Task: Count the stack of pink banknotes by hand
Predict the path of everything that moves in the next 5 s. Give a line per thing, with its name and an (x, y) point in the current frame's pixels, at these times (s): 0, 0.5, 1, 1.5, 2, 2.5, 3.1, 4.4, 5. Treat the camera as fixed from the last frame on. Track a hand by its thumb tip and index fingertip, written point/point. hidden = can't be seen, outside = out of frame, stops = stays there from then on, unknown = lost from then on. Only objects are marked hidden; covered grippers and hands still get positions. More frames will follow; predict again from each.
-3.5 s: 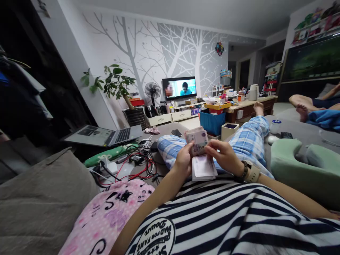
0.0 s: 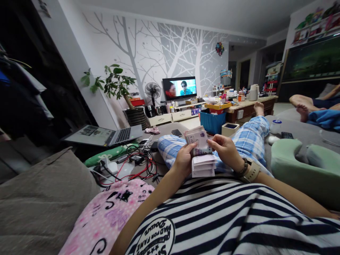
right hand: (207, 140)/(212, 148) (207, 144)/(210, 149) (208, 143)/(208, 148) (209, 142)/(209, 150) (207, 143)/(208, 149) (207, 145)/(207, 151) (206, 147)/(208, 150) (206, 139)/(213, 146) (206, 143)/(210, 148)

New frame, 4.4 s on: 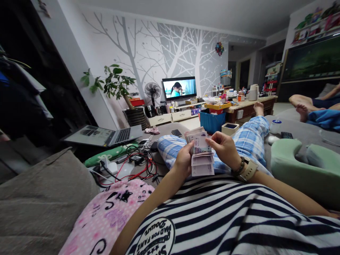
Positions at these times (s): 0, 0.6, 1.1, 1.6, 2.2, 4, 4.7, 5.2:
right hand: (206, 139)/(213, 145) (206, 143)/(210, 148) (206, 144)/(207, 150) (207, 144)/(206, 148) (204, 147)/(209, 155) (203, 144)/(209, 150) (203, 145)/(207, 150) (205, 148)/(205, 152)

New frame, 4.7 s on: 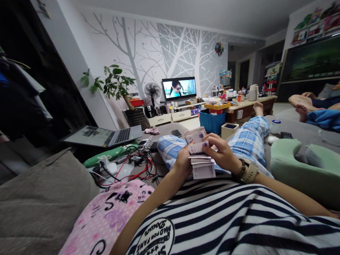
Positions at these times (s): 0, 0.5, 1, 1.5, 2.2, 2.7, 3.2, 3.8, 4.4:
right hand: (202, 146)/(206, 151) (205, 148)/(204, 152) (206, 149)/(206, 158) (206, 154)/(205, 162) (205, 140)/(211, 148) (205, 145)/(209, 151) (204, 147)/(205, 150) (206, 148)/(206, 154) (204, 145)/(211, 151)

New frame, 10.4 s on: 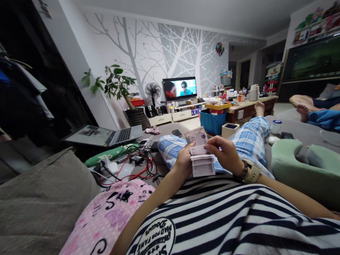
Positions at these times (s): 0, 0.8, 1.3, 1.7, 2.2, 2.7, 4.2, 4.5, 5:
right hand: (206, 146)/(207, 148) (205, 148)/(206, 150) (205, 148)/(206, 151) (206, 149)/(208, 157) (201, 151)/(210, 155) (206, 141)/(214, 149) (208, 143)/(208, 148) (208, 143)/(208, 149) (209, 146)/(207, 157)

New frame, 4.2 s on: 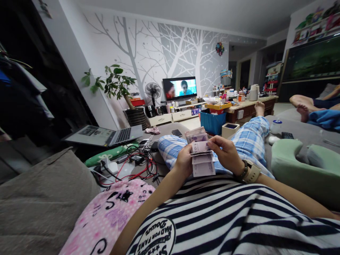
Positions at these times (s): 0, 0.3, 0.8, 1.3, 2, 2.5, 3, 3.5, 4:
right hand: (208, 143)/(208, 148) (208, 143)/(208, 149) (209, 146)/(207, 157) (206, 141)/(214, 149) (209, 143)/(209, 149) (207, 144)/(207, 149) (207, 146)/(207, 151) stops

